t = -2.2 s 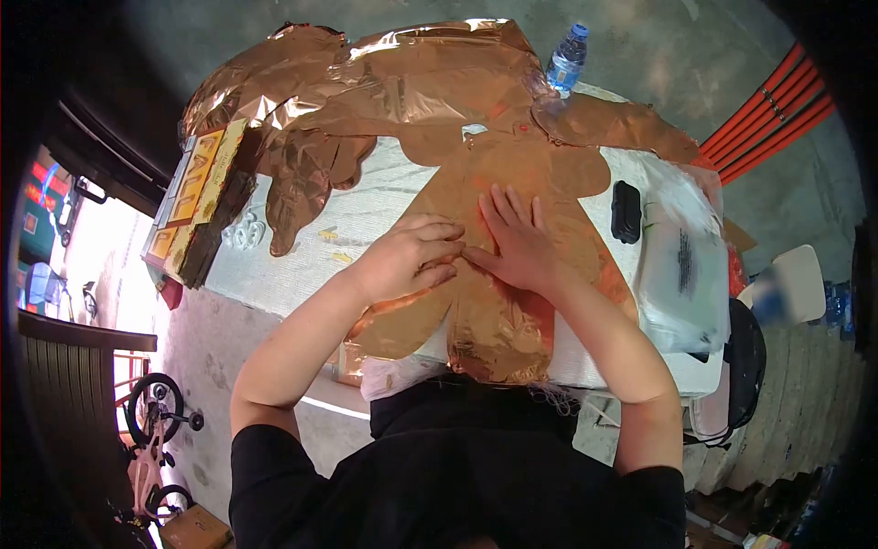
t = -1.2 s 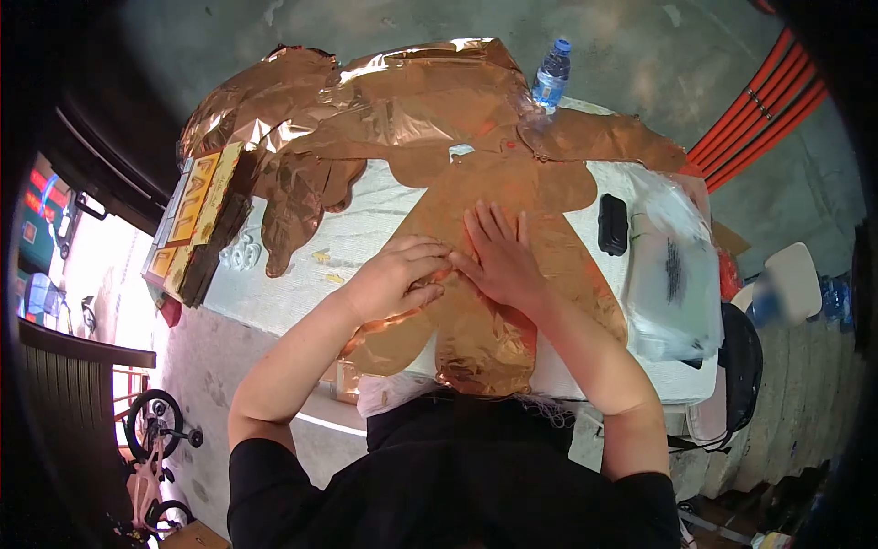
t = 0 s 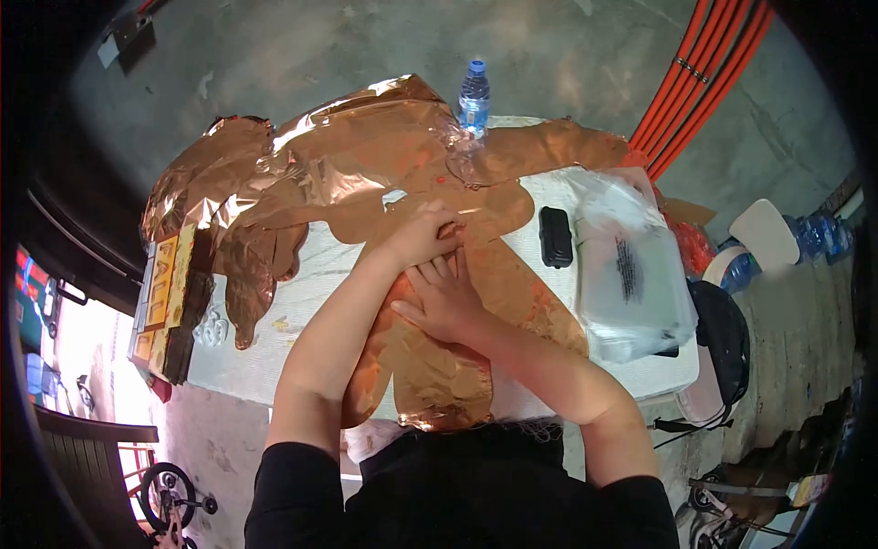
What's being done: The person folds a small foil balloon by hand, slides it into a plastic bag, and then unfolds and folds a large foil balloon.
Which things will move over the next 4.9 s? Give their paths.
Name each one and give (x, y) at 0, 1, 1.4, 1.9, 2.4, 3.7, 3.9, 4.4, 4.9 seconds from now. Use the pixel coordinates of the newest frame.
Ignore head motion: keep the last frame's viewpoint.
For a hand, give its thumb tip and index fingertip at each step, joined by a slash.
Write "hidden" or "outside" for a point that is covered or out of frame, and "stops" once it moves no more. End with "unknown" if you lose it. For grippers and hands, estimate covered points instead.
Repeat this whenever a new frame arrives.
left hand: (455, 241)/(459, 223) (456, 245)/(461, 226) (454, 248)/(463, 220) (455, 247)/(465, 221) (458, 244)/(462, 223) (450, 243)/(449, 234) (455, 242)/(456, 234) (442, 243)/(442, 239) (443, 245)/(444, 237)
right hand: (397, 301)/(408, 257) (511, 284)/(519, 273) (466, 285)/(453, 258) (489, 239)/(489, 252) (467, 214)/(471, 182) (472, 343)/(454, 294) (482, 323)/(481, 277) (440, 360)/(446, 306) (462, 312)/(461, 266)

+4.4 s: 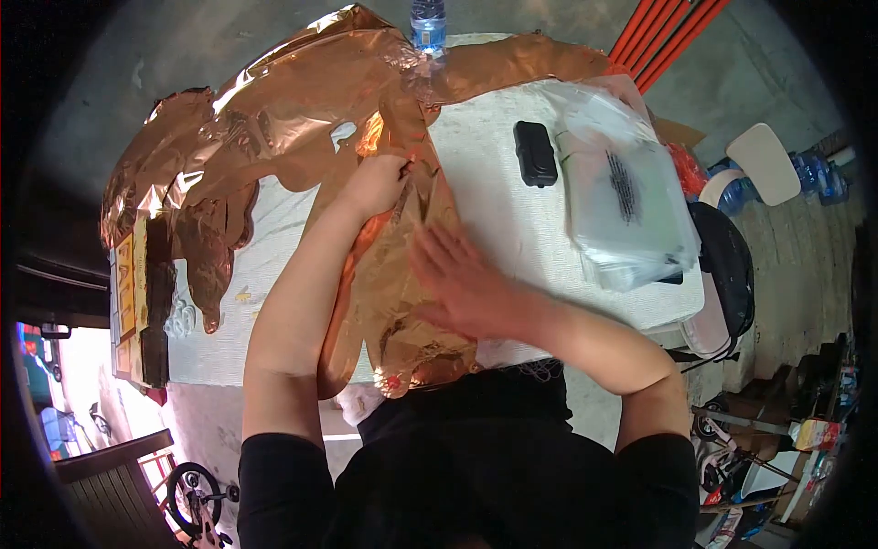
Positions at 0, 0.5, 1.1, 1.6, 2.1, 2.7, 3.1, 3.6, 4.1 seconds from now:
left hand: (406, 174)/(405, 169) (407, 175)/(407, 167) (409, 176)/(402, 174) (409, 175)/(403, 173) (412, 175)/(399, 178) (407, 168)/(400, 165) (362, 120)/(369, 109) (424, 132)/(418, 110) (367, 141)/(350, 134)
right hand: (417, 306)/(415, 243) (436, 247)/(428, 196) (421, 271)/(420, 210) (418, 221)/(431, 169) (413, 247)/(425, 189) (411, 255)/(422, 192) (409, 257)/(420, 193) stops

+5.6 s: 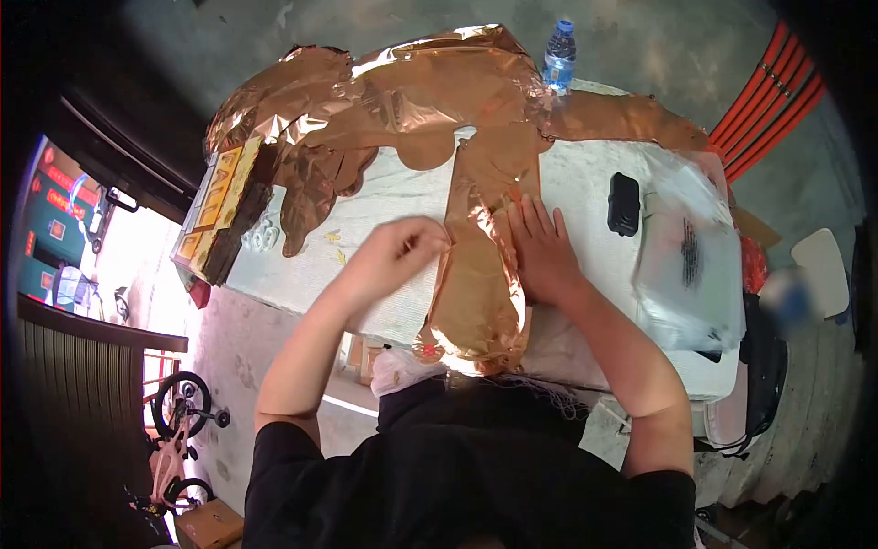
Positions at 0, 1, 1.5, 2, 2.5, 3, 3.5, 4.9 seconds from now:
small copper foil balloon: (486, 247) (491, 244) (489, 247) (489, 246) (487, 247) (489, 243) (489, 242) (488, 295)
left hand: (438, 248)/(444, 242) (465, 275)/(481, 223) (469, 289)/(481, 228) (461, 291)/(478, 226) (450, 299)/(465, 230) (459, 277)/(469, 215) (459, 194)/(458, 155) (437, 321)/(459, 312)
right hand: (510, 254)/(515, 205) (511, 250)/(514, 204) (504, 249)/(512, 204) (502, 255)/(500, 211) (505, 254)/(501, 211) (507, 254)/(495, 217) (506, 254)/(495, 217) (544, 310)/(521, 282)

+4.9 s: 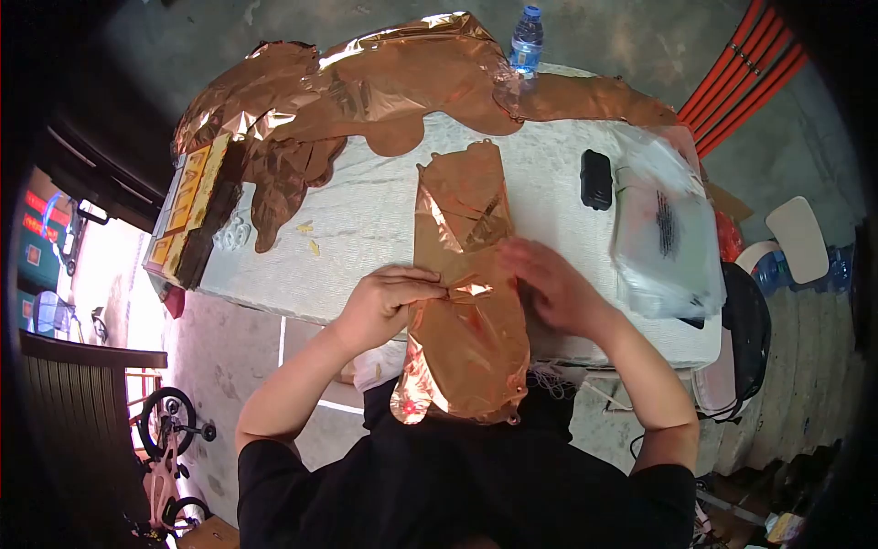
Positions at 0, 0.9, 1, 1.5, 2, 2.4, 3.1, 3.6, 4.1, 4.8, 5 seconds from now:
small copper foil balloon: (468, 274) (460, 210) (459, 212) (461, 213) (457, 209) stops
left hand: (417, 305)/(439, 293) (433, 243)/(434, 239) (426, 241)/(427, 230) unknown
right hand: (525, 286)/(500, 258) (490, 231)/(496, 244) (491, 233)/(494, 244) (490, 233)/(493, 237) (466, 259)/(468, 212) (465, 265)/(472, 211) stops

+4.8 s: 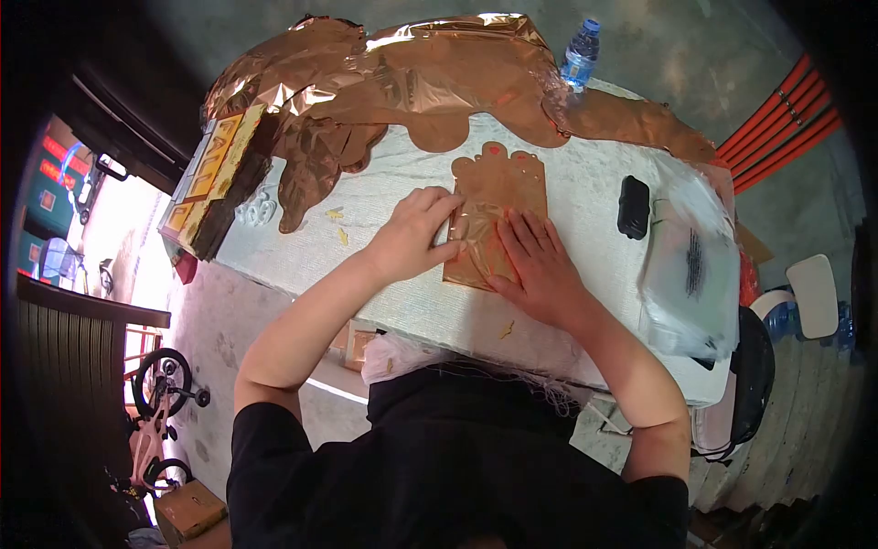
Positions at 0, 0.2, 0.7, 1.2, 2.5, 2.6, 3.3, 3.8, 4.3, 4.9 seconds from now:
left hand: (455, 240)/(461, 204) (455, 268)/(474, 231) (432, 298)/(453, 272) (440, 230)/(457, 210) (464, 199)/(450, 178) (464, 195)/(449, 175) (476, 270)/(486, 210) (455, 292)/(479, 252) (437, 234)/(449, 210) (440, 232)/(453, 216)

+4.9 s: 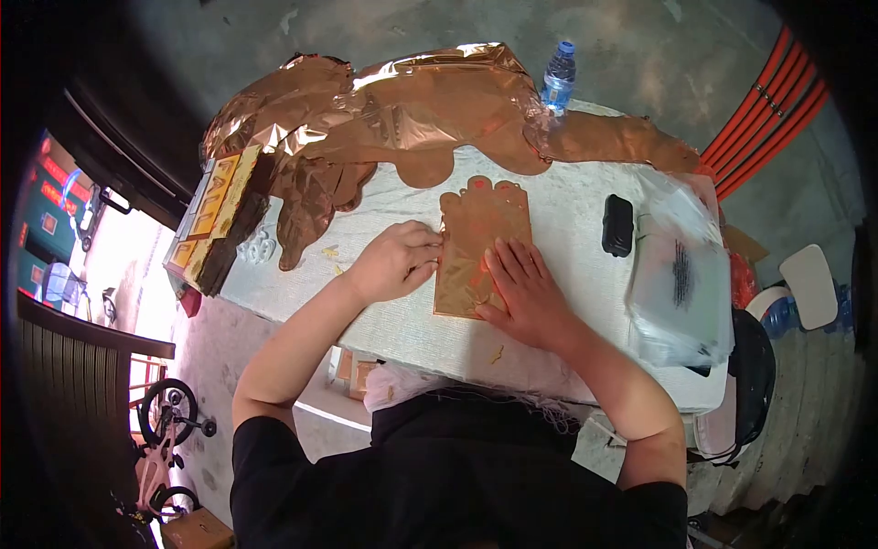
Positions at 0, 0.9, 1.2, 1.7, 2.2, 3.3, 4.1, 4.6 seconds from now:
left hand: (429, 265)/(440, 249) (450, 248)/(450, 210) (448, 238)/(434, 203) (445, 256)/(438, 233) outside (420, 263)/(430, 244) (437, 236)/(448, 222) (447, 250)/(444, 214)

